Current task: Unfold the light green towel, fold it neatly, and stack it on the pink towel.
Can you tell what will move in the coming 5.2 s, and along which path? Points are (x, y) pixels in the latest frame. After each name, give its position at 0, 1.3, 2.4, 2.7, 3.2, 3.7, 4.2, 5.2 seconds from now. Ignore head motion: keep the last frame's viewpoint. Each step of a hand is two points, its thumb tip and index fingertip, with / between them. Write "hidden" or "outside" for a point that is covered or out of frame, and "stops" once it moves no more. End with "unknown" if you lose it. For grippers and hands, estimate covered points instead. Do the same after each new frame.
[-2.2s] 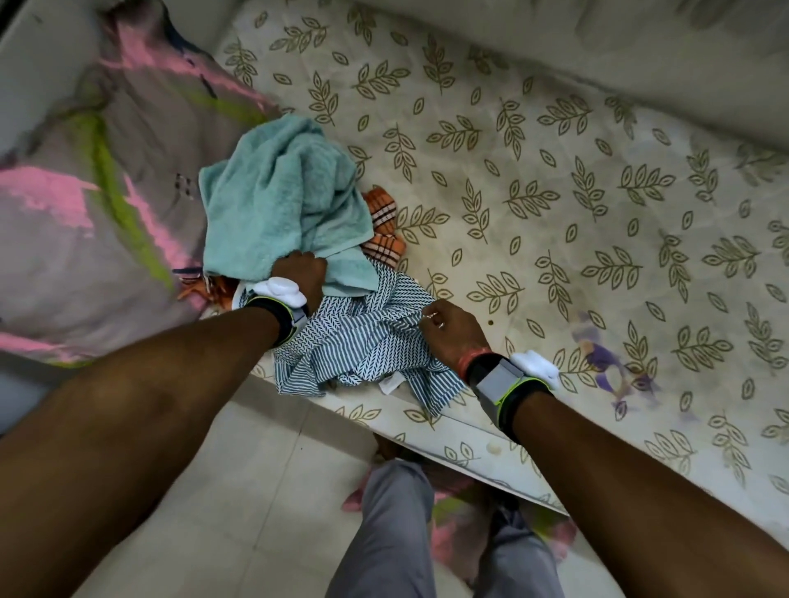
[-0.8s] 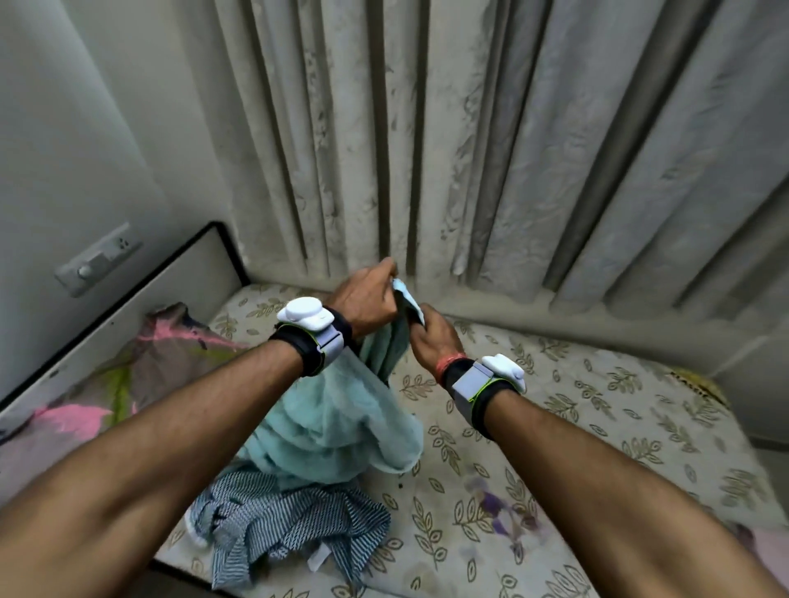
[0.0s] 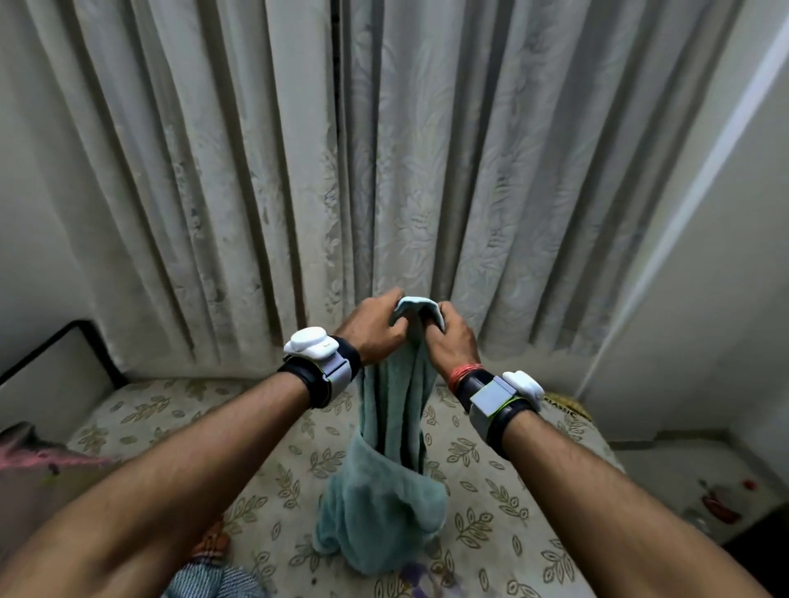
light green towel: (385, 462) (427, 463) (394, 448) (400, 449) (362, 406) (376, 409) (417, 418) (380, 433)
left hand: (405, 317)/(401, 315) (466, 276)/(452, 296) (398, 293)/(399, 276) (412, 288)/(413, 292) (349, 226)/(354, 231) (332, 241)/(327, 256) (398, 299)/(400, 277) (353, 265)/(335, 291)
right hand: (433, 323)/(430, 320) (447, 337)/(449, 341) (435, 284)/(453, 310) (411, 263)/(410, 282) (405, 443)/(401, 442) (450, 371)/(452, 390) (422, 281)/(435, 296) (461, 420)/(470, 433)

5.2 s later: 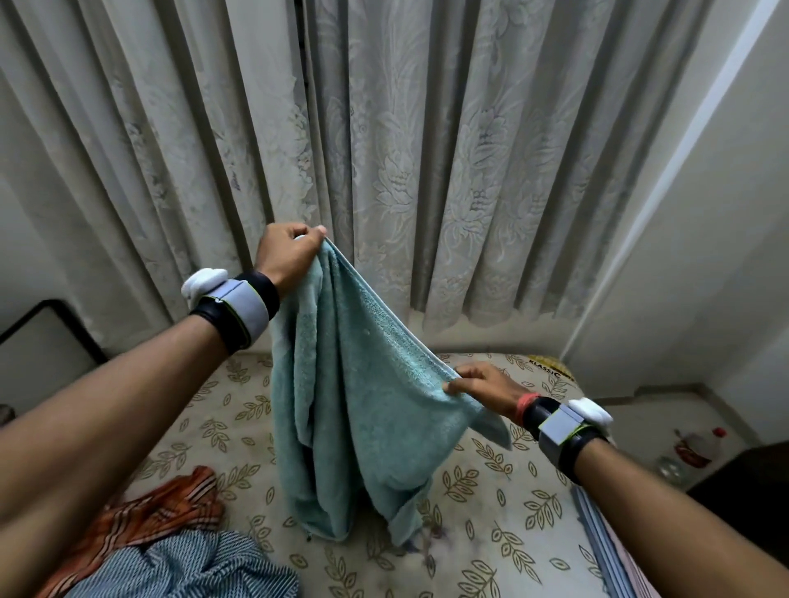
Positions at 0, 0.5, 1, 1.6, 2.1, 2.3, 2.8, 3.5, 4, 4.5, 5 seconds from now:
light green towel: (360, 401) (376, 411) (380, 441) (367, 425) (390, 478) (388, 483) (381, 494) (373, 490) (382, 473) (397, 430) (434, 420)
left hand: (325, 229)/(308, 258) (391, 321)/(405, 293) (402, 308)/(387, 328) (382, 298)/(371, 313) (370, 345)/(361, 364) (378, 357)/(372, 370) (385, 380)/(385, 385) (370, 394)/(374, 384) (387, 410)/(392, 397) (356, 450)/(351, 449) (277, 524)/(276, 528)
right hand: (442, 384)/(450, 397) (405, 310)/(413, 333) (413, 351)/(417, 330) (454, 346)/(449, 347) (444, 346)/(441, 358) (427, 354)/(426, 367) (391, 375)/(394, 392) (383, 387)/(379, 390) (405, 353)/(401, 359) (460, 282)/(452, 281) (527, 247)/(520, 243)

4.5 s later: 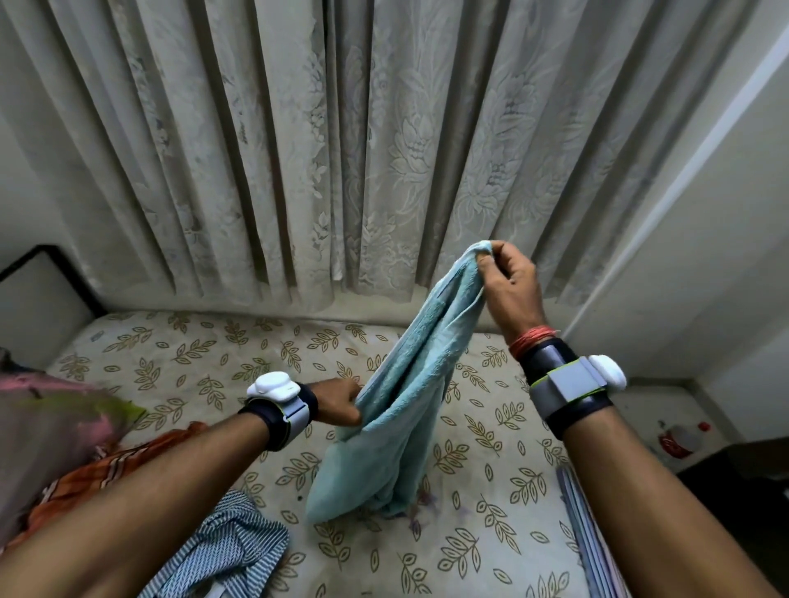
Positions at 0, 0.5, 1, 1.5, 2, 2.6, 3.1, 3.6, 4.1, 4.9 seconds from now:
light green towel: (401, 401) (438, 394) (448, 375) (433, 365) (441, 362) (438, 358) (450, 380) (416, 375) (407, 395) (391, 403)
left hand: (357, 418)/(351, 416) (274, 483)/(272, 486) (351, 475)/(345, 478) (378, 481)/(357, 476) (380, 479)/(350, 472) (356, 471)/(350, 479) (284, 444)/(288, 439) (227, 327)/(225, 320) (301, 269)/(301, 269) (326, 277)/(313, 284)
right hand: (479, 255)/(470, 254) (553, 224)/(547, 218) (497, 237)/(488, 231) (504, 206)/(492, 203) (505, 200)/(491, 195) (525, 181)/(508, 176) (566, 191)/(553, 184) (608, 232)/(603, 230) (537, 256)/(528, 252) (484, 298)/(472, 298)

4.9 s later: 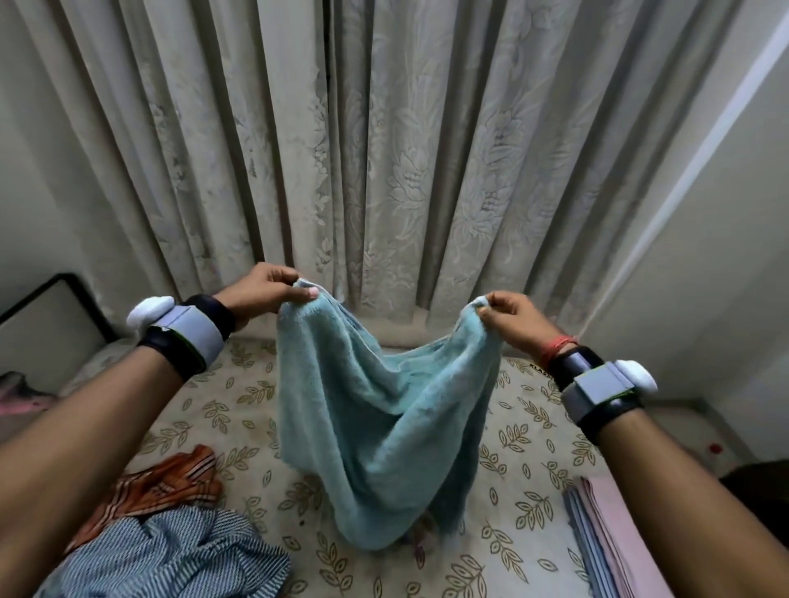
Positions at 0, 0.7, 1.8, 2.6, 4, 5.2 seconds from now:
light green towel: (388, 419) (389, 425) (378, 472) (372, 478) (378, 470) (390, 461)
left hand: (326, 299)/(315, 306) (310, 296)/(304, 314) (386, 360)/(397, 367) (383, 389)/(400, 378) (362, 410)/(361, 411) (334, 425)/(320, 410)
right hand: (476, 317)/(465, 318) (487, 320)/(481, 320) (389, 361)/(394, 357) (388, 379)/(396, 366) (410, 382)/(409, 374) (431, 371)/(428, 365)

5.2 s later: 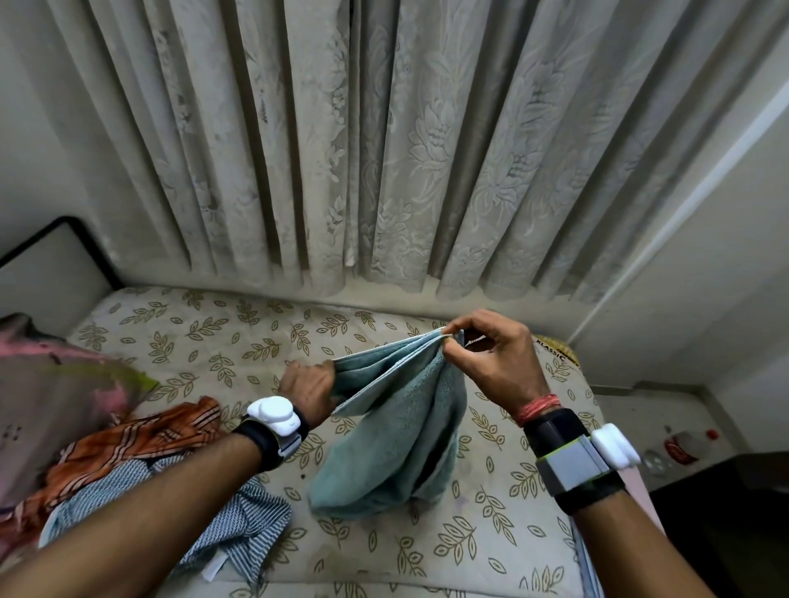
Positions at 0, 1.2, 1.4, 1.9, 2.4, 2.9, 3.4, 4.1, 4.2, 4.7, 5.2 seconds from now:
light green towel: (397, 429) (401, 433) (399, 432) (406, 430) (402, 429) (396, 414) (409, 373) (406, 379) (404, 377) (419, 391) (429, 384)
left hand: (341, 388)/(326, 373) (344, 399)/(345, 384) (333, 398)/(343, 388) (325, 390)/(330, 377) (317, 394)/(325, 402) (310, 313)/(307, 337) (325, 245)/(322, 238) (309, 245)/(309, 246) (314, 242)/(312, 242) (307, 280)/(332, 284) (334, 303)/(323, 300)
right hand: (448, 343)/(445, 337) (447, 345)/(446, 338) (447, 344)/(446, 338) (463, 337)/(463, 332) (456, 338)/(456, 330) (503, 358)/(504, 347) (534, 308)/(535, 299) (514, 329)/(518, 322) (517, 331)/(520, 324) (530, 308)/(531, 292) (550, 295)/(552, 279)

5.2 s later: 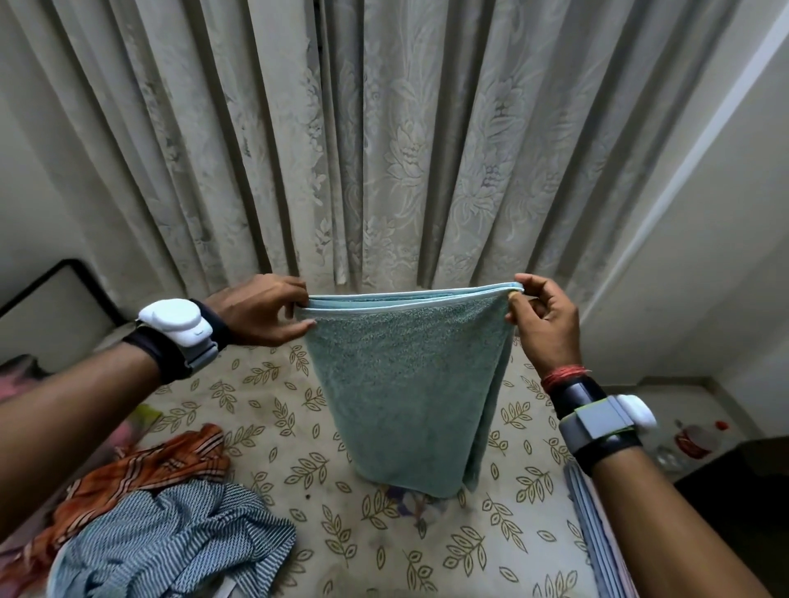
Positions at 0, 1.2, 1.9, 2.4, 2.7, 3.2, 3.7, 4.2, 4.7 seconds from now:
light green towel: (409, 388) (395, 413) (401, 404) (408, 401) (398, 437) (392, 458) (385, 484) (385, 481) (389, 478)
left hand: (313, 318)/(304, 316) (291, 370)/(273, 371) (315, 318)/(296, 319) (300, 361)/(286, 361) (293, 357)/(267, 353) (342, 319)/(331, 305) (339, 472)/(333, 463) outside (372, 580)/(365, 582)
right hand: (519, 294)/(519, 279) (521, 369)/(514, 353) (530, 326)/(527, 308) (539, 383)/(532, 365) (552, 364)/(543, 346) (466, 328)/(472, 325) (440, 489)/(440, 495) outside outside

